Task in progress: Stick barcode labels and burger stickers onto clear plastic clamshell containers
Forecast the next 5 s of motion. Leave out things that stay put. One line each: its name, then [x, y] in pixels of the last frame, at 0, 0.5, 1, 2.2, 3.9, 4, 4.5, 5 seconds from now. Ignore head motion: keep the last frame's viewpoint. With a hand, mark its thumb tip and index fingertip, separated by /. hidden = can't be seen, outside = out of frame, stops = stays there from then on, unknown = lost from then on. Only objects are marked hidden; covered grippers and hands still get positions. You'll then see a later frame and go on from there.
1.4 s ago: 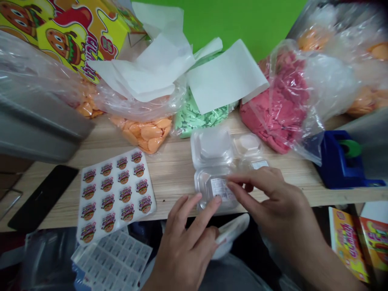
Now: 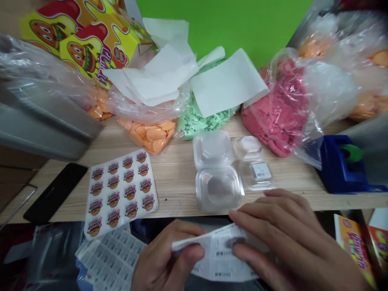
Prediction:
barcode label sheet: [218, 255] [212, 259] [232, 238] [227, 234] [244, 227] [257, 239] [234, 220] [232, 226]
white barcode label: hidden hidden hidden [229, 173] [264, 167] stops
white barcode label: hidden hidden hidden hidden hidden [250, 189] [222, 179] [223, 172]
right hand: [250, 247]/[240, 225] [228, 245]/[220, 238] unknown

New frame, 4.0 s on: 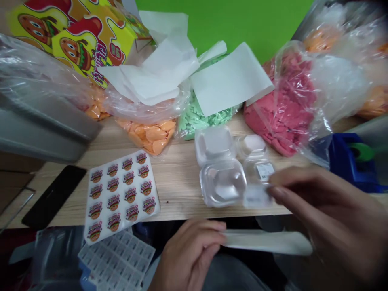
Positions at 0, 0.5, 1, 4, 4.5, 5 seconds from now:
barcode label sheet: [261, 242] [238, 219] [237, 226] [131, 194] stops
stack of labeled clear clamshells: [257, 160] [257, 160] [257, 160] hidden [284, 181] [262, 169]
white barcode label: [256, 196] [226, 182] [226, 175] stops
left hand: [212, 241]/[229, 244] [220, 222]/[229, 223] [209, 229]/[224, 232] unknown
right hand: [264, 201]/[268, 191] [236, 176]/[236, 155] [229, 195]/[227, 156] unknown

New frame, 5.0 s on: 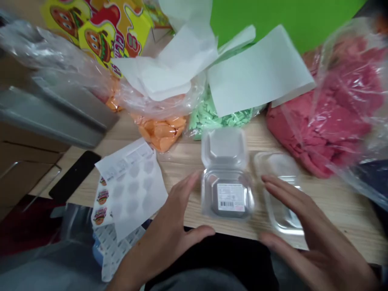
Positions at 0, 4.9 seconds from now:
stack of labeled clear clamshells: [284, 194] [348, 241]
left hand: [205, 223]/[194, 175] outside/[364, 237]

